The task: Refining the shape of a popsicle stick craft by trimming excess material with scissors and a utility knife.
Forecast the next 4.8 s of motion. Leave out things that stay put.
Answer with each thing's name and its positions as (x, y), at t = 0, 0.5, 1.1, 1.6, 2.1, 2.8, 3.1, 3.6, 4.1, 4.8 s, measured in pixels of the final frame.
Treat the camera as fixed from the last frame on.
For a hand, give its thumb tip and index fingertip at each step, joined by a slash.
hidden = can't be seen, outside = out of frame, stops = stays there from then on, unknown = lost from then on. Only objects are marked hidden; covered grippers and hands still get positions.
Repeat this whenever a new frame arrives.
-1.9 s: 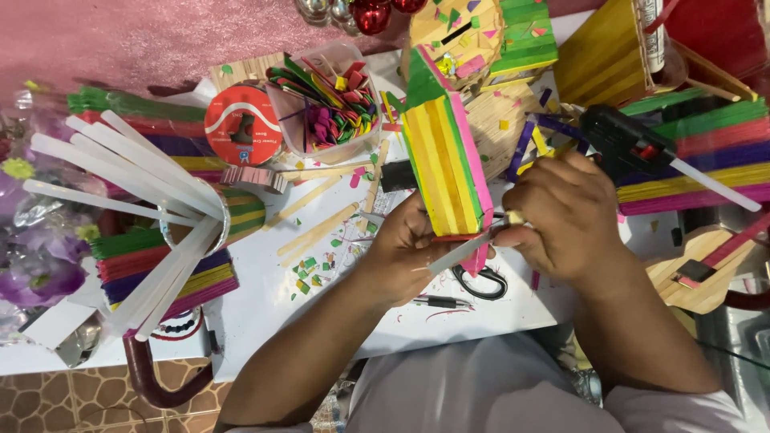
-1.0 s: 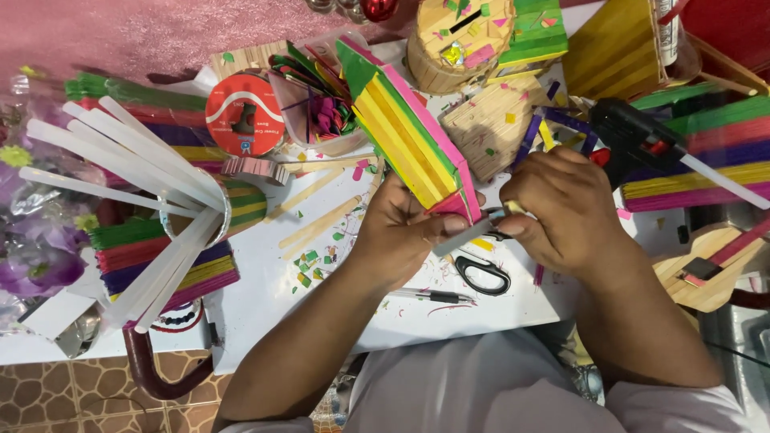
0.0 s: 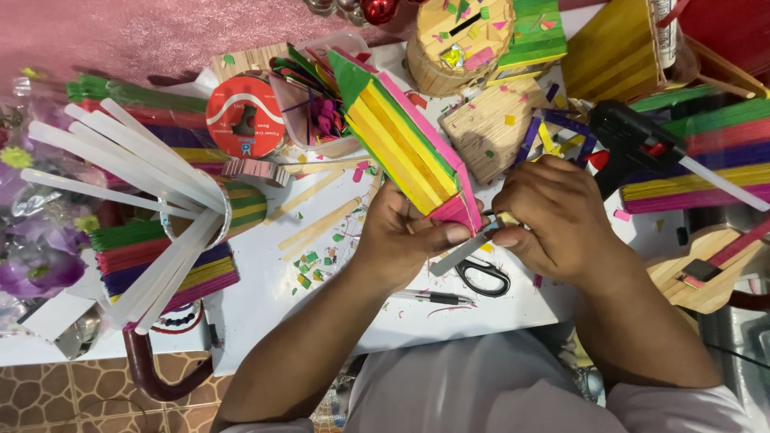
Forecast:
yellow, green and pink popsicle stick craft: (405, 142) (420, 159) (399, 146) (386, 145) (374, 147) (393, 143) (409, 146) (418, 146) (431, 140) (417, 146)
utility knife: (492, 229) (496, 275) (491, 245) (520, 239) (553, 209) (491, 223) (496, 226) (496, 234) (498, 226) (493, 235)
left hand: (456, 241)/(446, 192) (436, 279)/(469, 191) (466, 241)/(454, 186) (468, 235)/(447, 178) (459, 214)/(431, 161) (465, 243)/(441, 181) (460, 258)/(444, 187) (456, 258)/(450, 201) (459, 247)/(452, 188) (459, 249)/(456, 200)
right hand: (500, 245)/(496, 217) (502, 300)/(498, 245) (500, 267)/(496, 221) (479, 237)/(493, 201) (510, 189)/(509, 181) (497, 237)/(491, 212) (502, 244)/(503, 215) (502, 252)/(503, 221) (503, 245)/(505, 214) (495, 255)/(505, 218)

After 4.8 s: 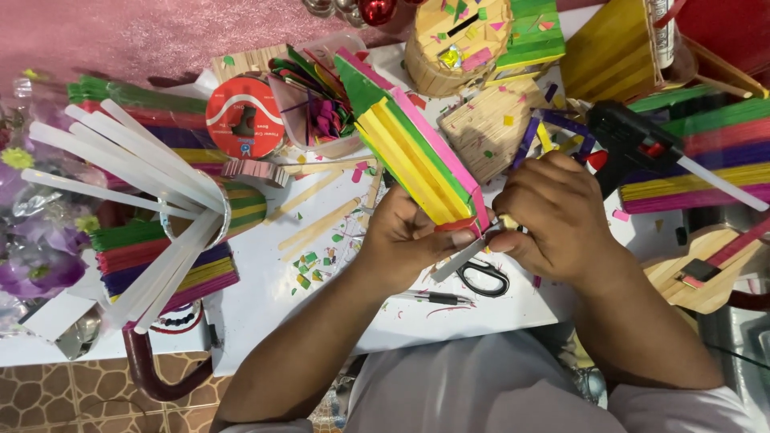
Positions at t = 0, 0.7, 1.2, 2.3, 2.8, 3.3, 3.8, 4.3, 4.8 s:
yellow, green and pink popsicle stick craft: (415, 147) (424, 148) (430, 154) (438, 159) (446, 161) (430, 151) (420, 141) (430, 144) (436, 147)
utility knife: (491, 235) (491, 233) (495, 239) (500, 236) (498, 235) (511, 247) (532, 284) (509, 242) (489, 221)
left hand: (457, 249)/(454, 200) (451, 249)/(450, 207) (455, 255)/(458, 210) (452, 258)/(459, 205) (448, 255)/(462, 199) (452, 246)/(454, 190) (450, 232)/(445, 190) (452, 242)/(460, 194) (453, 243)/(458, 194)
right hand: (493, 255)/(502, 218) (497, 253)/(507, 211) (496, 260)/(506, 218) (508, 247)/(519, 212) (503, 246)/(521, 211) (501, 261)/(487, 199) (492, 220)/(482, 221) (505, 286)/(494, 205) (492, 240)/(510, 206)

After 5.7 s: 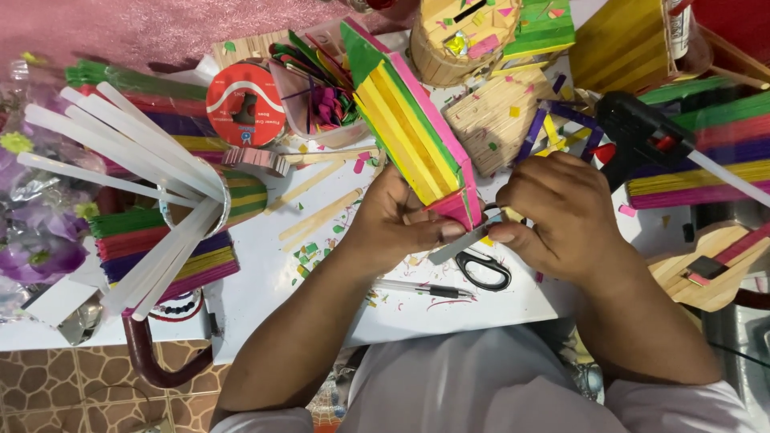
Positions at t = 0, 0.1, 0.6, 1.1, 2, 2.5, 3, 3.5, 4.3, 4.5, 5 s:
yellow, green and pink popsicle stick craft: (413, 127) (414, 128) (414, 128) (408, 131) (406, 134) (414, 134) (420, 137) (431, 141) (431, 143) (425, 140) (420, 139)
left hand: (451, 243)/(448, 185) (454, 242)/(451, 186) (452, 241)/(449, 181) (454, 239)/(445, 179) (455, 241)/(447, 186) (457, 244)/(448, 187) (461, 251)/(456, 196) (466, 252)/(454, 187) (454, 254)/(450, 192) (460, 232)/(452, 189) (468, 235)/(463, 218)
right hand: (494, 239)/(501, 212) (494, 242)/(501, 213) (493, 240)/(501, 211) (490, 242)/(498, 211) (492, 242)/(502, 215) (490, 249)/(503, 214) (497, 248)/(510, 215) (510, 237)/(526, 207) (512, 244)/(524, 208) (509, 237)/(521, 209) (503, 248)/(517, 219)

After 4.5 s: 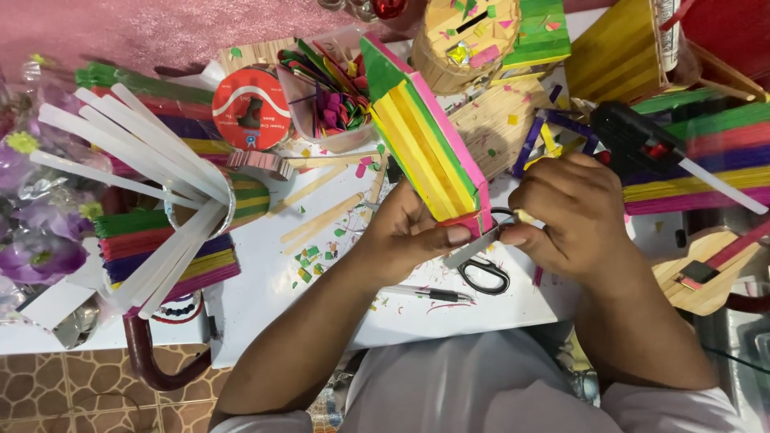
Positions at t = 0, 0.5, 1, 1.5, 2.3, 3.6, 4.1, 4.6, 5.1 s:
yellow, green and pink popsicle stick craft: (428, 144) (424, 143) (418, 142) (426, 142) (435, 150) (437, 153) (438, 154) (448, 158) (457, 160)
left hand: (462, 235)/(454, 192) (470, 236)/(465, 220) (471, 236)/(466, 217) (461, 249)/(458, 194) (463, 254)/(466, 201) (460, 245)/(459, 197) (461, 246)/(463, 194) (469, 254)/(476, 207) (466, 254)/(476, 203)
right hand: (510, 239)/(521, 213) (505, 249)/(518, 221) (504, 246)/(519, 215) (516, 238)/(527, 208) (505, 250)/(523, 217) (518, 233)/(531, 206) (519, 229)/(533, 202) (521, 236)/(534, 208) (523, 235)/(541, 209)

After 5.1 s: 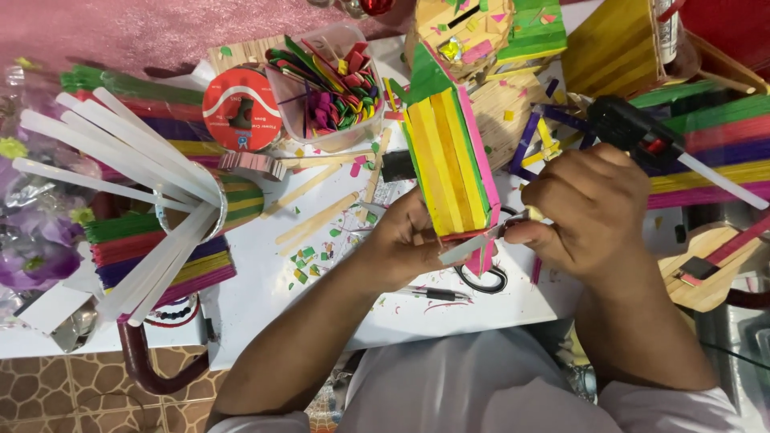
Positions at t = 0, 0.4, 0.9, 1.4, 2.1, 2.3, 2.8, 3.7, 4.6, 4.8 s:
yellow, green and pink popsicle stick craft: (450, 159) (436, 146) (423, 140) (396, 141) (398, 162) (393, 175) (390, 165) (408, 194) (393, 230) (392, 228)
utility knife: (507, 225) (531, 212) (554, 204) (560, 203) (567, 211) (563, 214) (579, 194) (566, 204) (574, 214) (589, 206)
left hand: (460, 255)/(470, 202) (454, 238)/(461, 191) (472, 235)/(464, 180) (453, 238)/(443, 177) (459, 218)/(458, 173) (469, 221)/(469, 181) (446, 221)/(452, 177) (445, 221)/(462, 190) (415, 238)/(437, 210) (380, 229)/(426, 205)
right hand: (517, 235)/(536, 207) (553, 223)/(528, 195) (490, 208)/(495, 190) (514, 182)/(503, 165) (492, 196)/(491, 165) (498, 193)/(493, 163) (502, 184)/(488, 164) (504, 192)/(501, 157) (540, 196)/(506, 172) (534, 194)/(493, 182)

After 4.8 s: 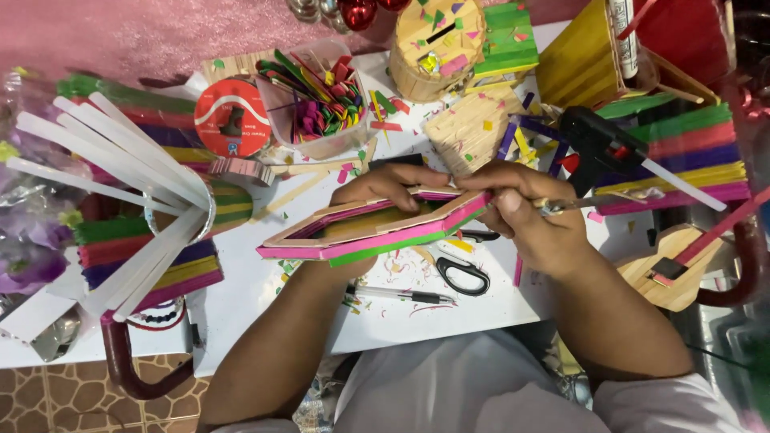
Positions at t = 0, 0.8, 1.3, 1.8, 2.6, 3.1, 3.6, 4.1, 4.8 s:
yellow, green and pink popsicle stick craft: (375, 226) (390, 184) (434, 257) (439, 251) (453, 217) (423, 203) (422, 197) (428, 233) (440, 227)
utility knife: (561, 204) (569, 205) (558, 208) (568, 209) (578, 198) (562, 210) (492, 191) (544, 203) (556, 217)
left hand: (362, 224)/(408, 204) (372, 186)/(399, 143) (424, 228)/(463, 204) (445, 262)/(470, 202) (455, 253)/(446, 186) (444, 229)/(417, 157) (430, 219)/(429, 152) (418, 215)/(459, 160) (412, 203)/(425, 176)
right hand: (510, 194)/(472, 183) (498, 196)/(504, 164) (483, 219)/(472, 190) (503, 204)/(474, 181) (510, 178)/(494, 168) (501, 188)/(498, 181) (501, 190)/(491, 151) (482, 199)/(474, 157) (487, 191)/(485, 178)

